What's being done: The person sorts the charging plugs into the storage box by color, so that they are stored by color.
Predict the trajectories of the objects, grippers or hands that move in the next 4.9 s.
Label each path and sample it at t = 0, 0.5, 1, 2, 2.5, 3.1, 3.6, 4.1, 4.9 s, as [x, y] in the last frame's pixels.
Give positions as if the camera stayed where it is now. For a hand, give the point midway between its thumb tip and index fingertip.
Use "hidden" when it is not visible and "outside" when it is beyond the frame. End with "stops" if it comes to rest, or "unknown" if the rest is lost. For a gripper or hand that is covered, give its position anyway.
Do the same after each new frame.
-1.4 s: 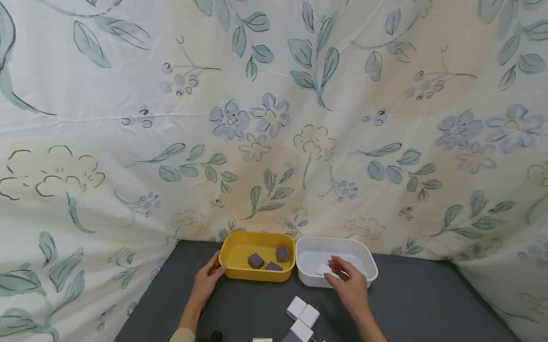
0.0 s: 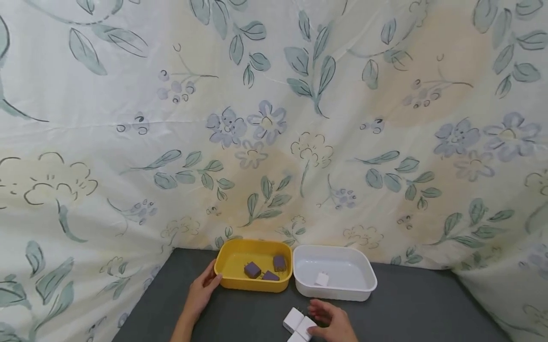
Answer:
white charging plug: [306, 328] [306, 328] [307, 326] [309, 325] [315, 317] [316, 310] [321, 297] [330, 285] hidden
right hand: [310, 318] [312, 319] [312, 320] [312, 320] [319, 312] [321, 306] [326, 294] [336, 283] [342, 270]

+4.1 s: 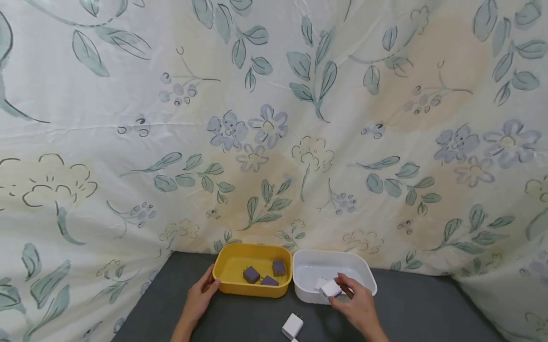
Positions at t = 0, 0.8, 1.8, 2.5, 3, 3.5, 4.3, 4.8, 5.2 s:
white charging plug: [330, 290] hidden hidden [341, 285] stops
right hand: [336, 288] [343, 275] [326, 285] [310, 297] [299, 312] [295, 322] [294, 322] [295, 319] [296, 311]

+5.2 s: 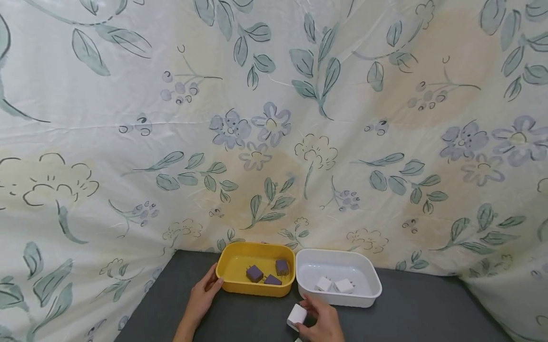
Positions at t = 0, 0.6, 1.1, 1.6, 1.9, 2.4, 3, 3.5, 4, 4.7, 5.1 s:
white charging plug: [297, 316] [302, 297] [309, 284] [313, 277] [313, 275] [313, 272] [310, 276] stops
right hand: [299, 311] [307, 293] [314, 282] [318, 274] [318, 271] [318, 269] [332, 267] [334, 273] [329, 278] [317, 296] [308, 311]

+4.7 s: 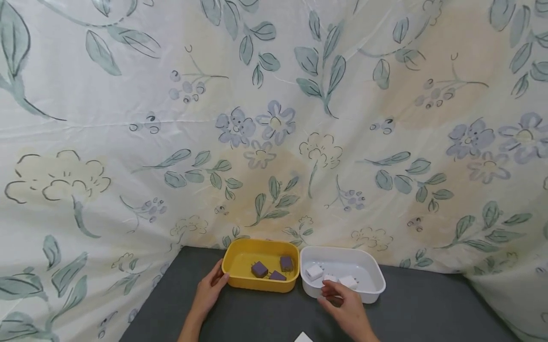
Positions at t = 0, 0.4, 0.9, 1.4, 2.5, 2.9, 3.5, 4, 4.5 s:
white charging plug: [303, 338] [303, 338] [303, 338] [303, 338] [309, 334] [309, 335] [310, 326] [323, 299] [334, 276]
right hand: [321, 292] [313, 307] [307, 320] [305, 331] [308, 332] [309, 332] [310, 323] [321, 295] [336, 272]

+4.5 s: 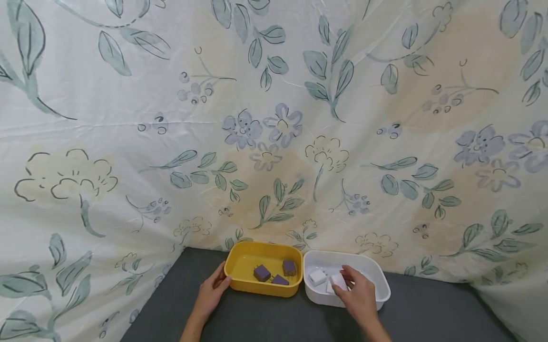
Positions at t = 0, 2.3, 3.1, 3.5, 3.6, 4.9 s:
white charging plug: hidden hidden [323, 321] [320, 317] [320, 317] [327, 279]
right hand: [340, 277] outside [343, 298] [322, 315] [321, 316] [332, 277]

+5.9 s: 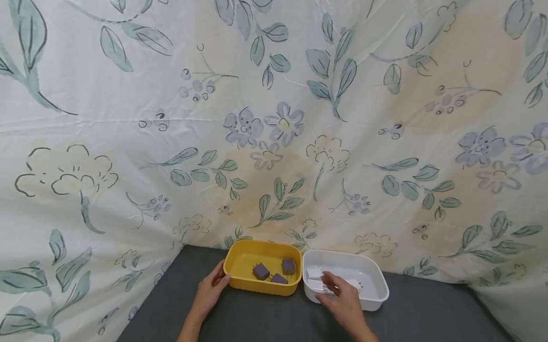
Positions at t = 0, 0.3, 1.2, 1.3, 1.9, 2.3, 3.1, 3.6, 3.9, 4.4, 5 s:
white charging plug: hidden hidden hidden hidden hidden hidden [282, 335] [290, 328] [301, 317] [320, 298] [349, 284]
right hand: [321, 285] [308, 298] [271, 338] [268, 341] outside outside [285, 331] [294, 323] [303, 314] [324, 296] [355, 282]

